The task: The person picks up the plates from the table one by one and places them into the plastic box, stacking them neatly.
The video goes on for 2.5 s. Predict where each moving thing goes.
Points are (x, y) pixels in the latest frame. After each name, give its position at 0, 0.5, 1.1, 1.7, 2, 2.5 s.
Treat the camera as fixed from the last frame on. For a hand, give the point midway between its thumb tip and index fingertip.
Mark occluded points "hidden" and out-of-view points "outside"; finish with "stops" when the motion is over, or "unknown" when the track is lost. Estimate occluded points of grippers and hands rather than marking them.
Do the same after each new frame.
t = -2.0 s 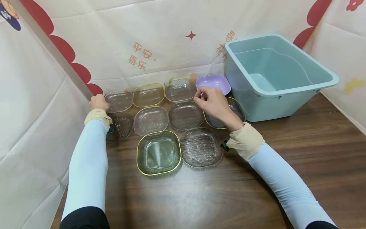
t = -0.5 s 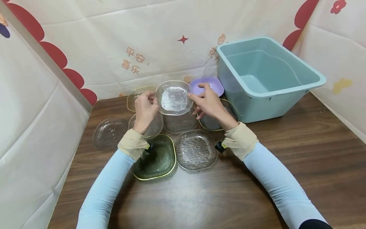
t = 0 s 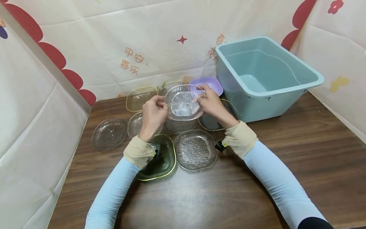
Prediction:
clear textured plate: (184, 102) (185, 101) (193, 91) (228, 68) (240, 61) (257, 38)
right hand: (203, 94) (204, 91) (213, 79) (250, 56) (264, 47) (281, 25)

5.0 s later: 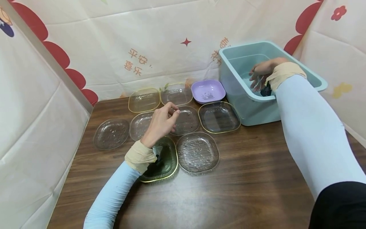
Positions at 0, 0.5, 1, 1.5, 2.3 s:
right hand: (256, 77) (258, 79) (261, 81) (262, 85) (260, 69)

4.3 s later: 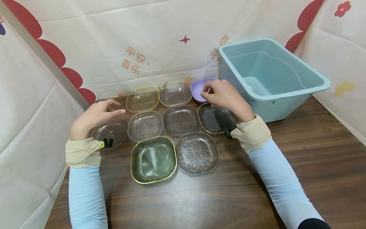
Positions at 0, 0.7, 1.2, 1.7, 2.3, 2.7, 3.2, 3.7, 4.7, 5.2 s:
smoky gray textured plate: (110, 133) (110, 133) (109, 134) (109, 132) (106, 112) (125, 100) (151, 101) (173, 104) (184, 103) (192, 92)
left hand: (129, 109) (99, 122) (99, 132) (102, 131) (95, 109) (115, 98) (141, 98) (161, 100) (171, 98) (170, 102)
right hand: (208, 95) (207, 97) (206, 99) (206, 99) (205, 101) (204, 102) (201, 98) (197, 94) (199, 90) (209, 81)

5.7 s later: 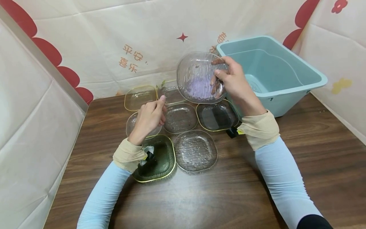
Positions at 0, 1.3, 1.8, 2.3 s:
smoky gray textured plate: (202, 78) (245, 43) hidden hidden
right hand: (219, 67) (266, 29) unknown

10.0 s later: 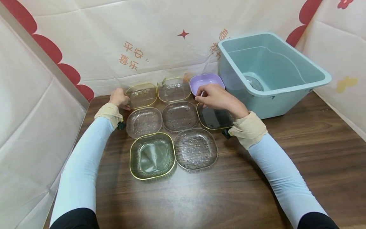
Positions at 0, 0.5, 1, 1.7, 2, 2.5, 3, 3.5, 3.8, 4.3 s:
amber gold-rimmed plate: (141, 96) (137, 95) (142, 93) (172, 97) (183, 103) (189, 104) (187, 101) (193, 98) (194, 96) (199, 89)
left hand: (133, 101) (128, 98) (133, 91) (159, 96) (171, 101) (176, 101) (176, 99) (174, 92) (172, 91) (168, 91)
right hand: (203, 100) (202, 100) (203, 100) (201, 95) (203, 89) (207, 93) (208, 93) (212, 88) (213, 86) (219, 78)

